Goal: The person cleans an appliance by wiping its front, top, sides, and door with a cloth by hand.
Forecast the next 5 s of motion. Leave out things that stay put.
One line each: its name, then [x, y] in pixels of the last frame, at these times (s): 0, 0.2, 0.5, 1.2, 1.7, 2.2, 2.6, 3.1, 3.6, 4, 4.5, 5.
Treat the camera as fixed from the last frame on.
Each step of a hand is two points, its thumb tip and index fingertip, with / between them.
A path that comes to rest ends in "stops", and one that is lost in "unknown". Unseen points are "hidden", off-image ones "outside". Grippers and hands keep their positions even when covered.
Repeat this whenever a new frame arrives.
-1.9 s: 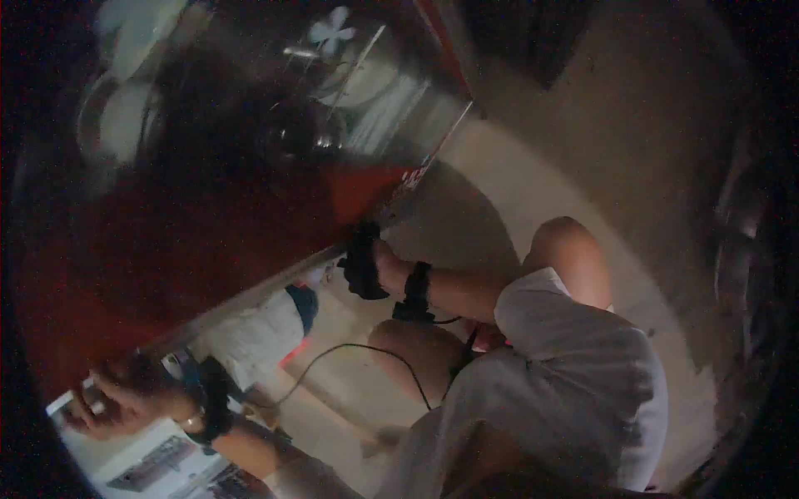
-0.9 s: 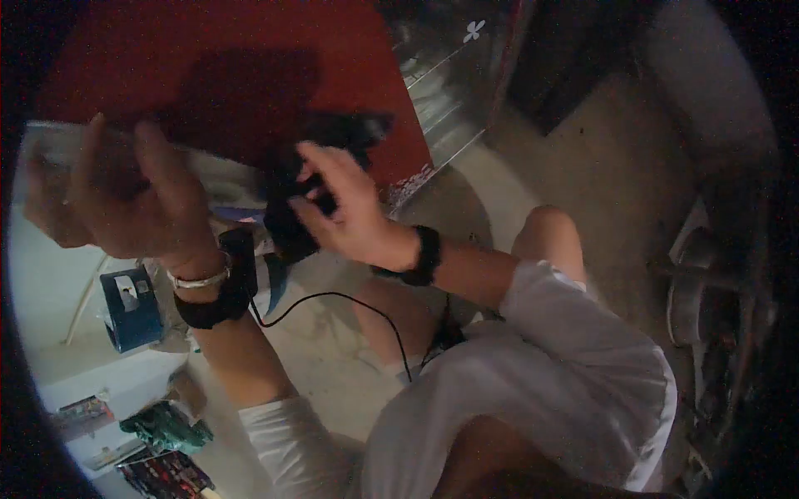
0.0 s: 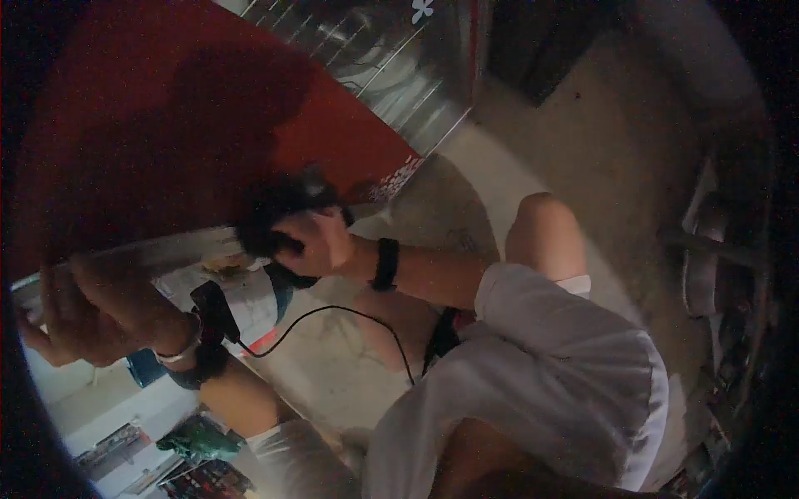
black cleaning cloth: [285, 218] [364, 203] [377, 212] [396, 179] [272, 211] [420, 143] [374, 178] [375, 200] [447, 122] [387, 186] [399, 168] [393, 161]
left hand: [68, 258]/[48, 281] [73, 252]/[54, 274] [81, 236]/[64, 252] [85, 249]/[65, 264] [80, 253]/[61, 272] [85, 259]/[67, 275] [84, 256]/[65, 271] [84, 260]/[64, 276] [91, 256]/[73, 273] [90, 253]/[70, 269] [91, 257]/[71, 275] [87, 261]/[68, 278]
right hand: [284, 261]/[276, 220] [355, 214]/[363, 193] [373, 190]/[382, 177] [387, 171]/[395, 164] [268, 234]/[254, 213] [405, 136]/[417, 128] [380, 165]/[391, 151] [381, 187]/[383, 174] [430, 136]/[435, 125] [394, 167]/[401, 155] [399, 174]/[398, 170] [385, 195]/[387, 157]

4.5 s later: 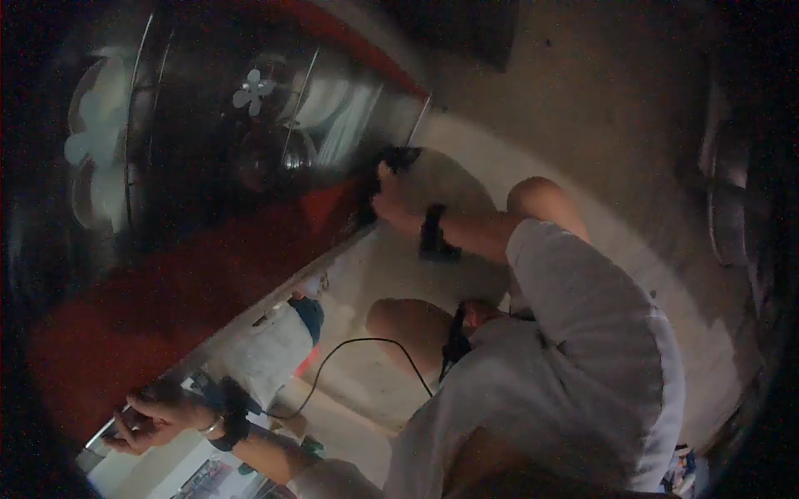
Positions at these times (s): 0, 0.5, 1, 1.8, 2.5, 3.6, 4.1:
black cleaning cloth: [381, 177] [363, 182] [359, 178] [347, 178] [409, 108] [411, 84] [358, 71]
right hand: [382, 184]/[380, 179] [365, 221]/[355, 180] [362, 225]/[347, 182] [349, 223]/[333, 188] [389, 131]/[402, 93] [383, 134]/[390, 83] [344, 136]/[330, 87]

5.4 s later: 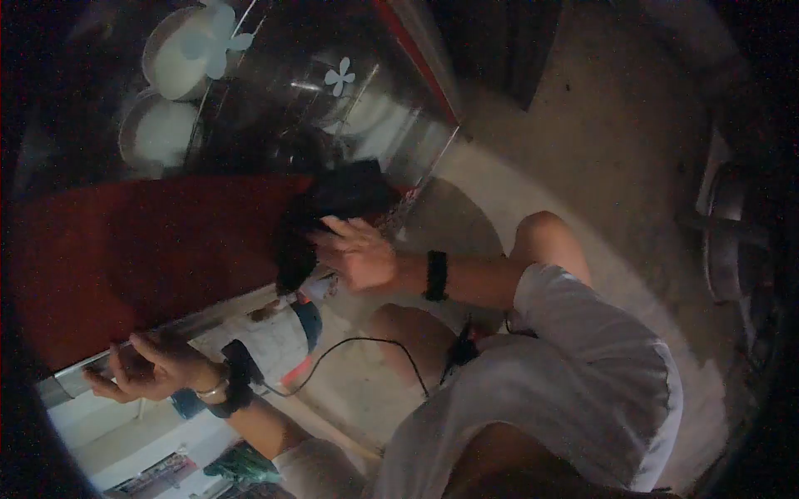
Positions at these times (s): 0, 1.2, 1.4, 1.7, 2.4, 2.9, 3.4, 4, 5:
black cleaning cloth: [327, 212] [294, 161] [339, 103] [390, 132] [404, 102] [405, 85] [435, 135] [424, 121] [414, 179]
left hand: [124, 331]/[110, 343] [132, 341]/[115, 345] [137, 347]/[123, 351] [130, 349]/[116, 355] [128, 335]/[113, 345] [131, 327]/[117, 336] [129, 322]/[116, 335] stops
right hand: [339, 257]/[315, 234] [280, 237]/[283, 218] [304, 163]/[308, 132] [353, 156]/[376, 124] [371, 113]/[392, 94] [371, 112]/[388, 89] [437, 115]/[434, 120] [407, 119]/[418, 112] [423, 152]/[416, 146]

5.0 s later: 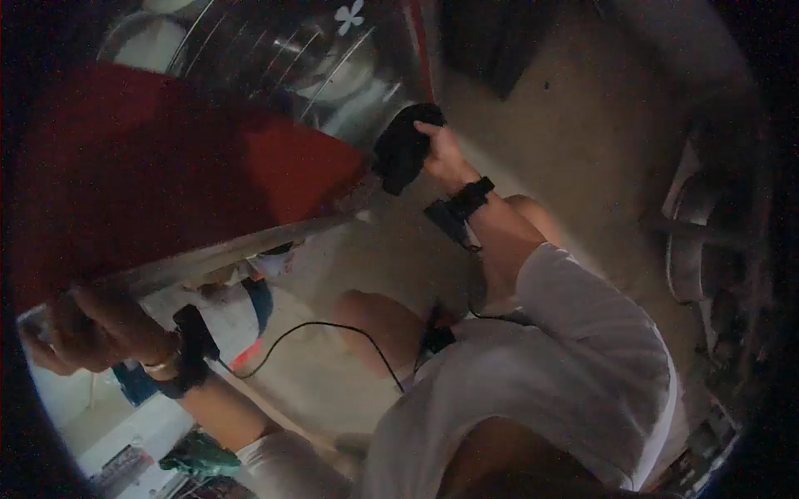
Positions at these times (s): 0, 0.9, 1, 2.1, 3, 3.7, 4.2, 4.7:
black cleaning cloth: [404, 145] [347, 224] [360, 177] [410, 122] [412, 117] [420, 111] [354, 142] [361, 90]
left hand: [66, 282]/[49, 298] [70, 285]/[58, 299] [66, 278]/[54, 293] [61, 296]/[43, 308] [57, 301]/[37, 313] [64, 323]/[38, 313] [59, 302]/[41, 327] [57, 291]/[33, 303]
right hand: [419, 117]/[410, 112] [352, 206]/[335, 185] [373, 157]/[371, 131] [409, 126]/[409, 107] [415, 117]/[413, 105] [416, 126]/[423, 99] [374, 142]/[374, 112] [381, 93]/[387, 59]

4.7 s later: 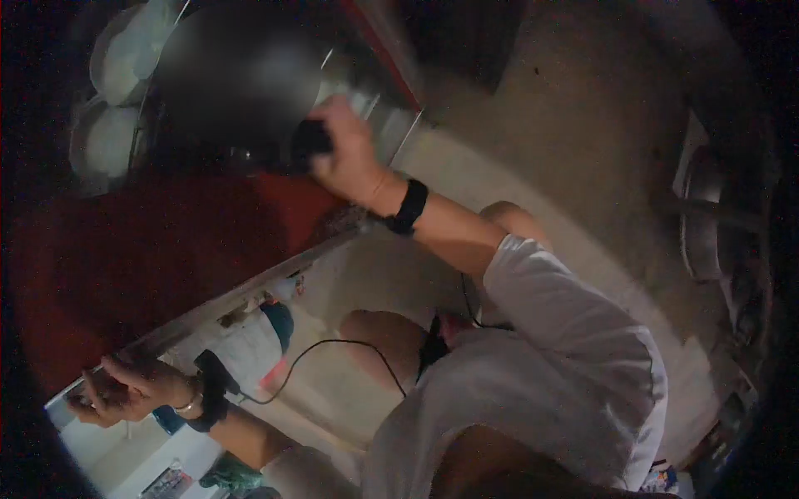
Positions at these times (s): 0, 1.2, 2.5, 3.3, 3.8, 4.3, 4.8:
black cleaning cloth: [311, 142] [179, 86] hidden hidden hidden hidden hidden
left hand: [99, 352]/[82, 362] [101, 369]/[86, 376] [114, 374]/[96, 385] [115, 371]/[102, 377] [115, 366]/[102, 374] [117, 369]/[104, 373] [117, 376]/[105, 386]
right hand: [331, 139]/[327, 108] [204, 89]/[158, 58] unknown

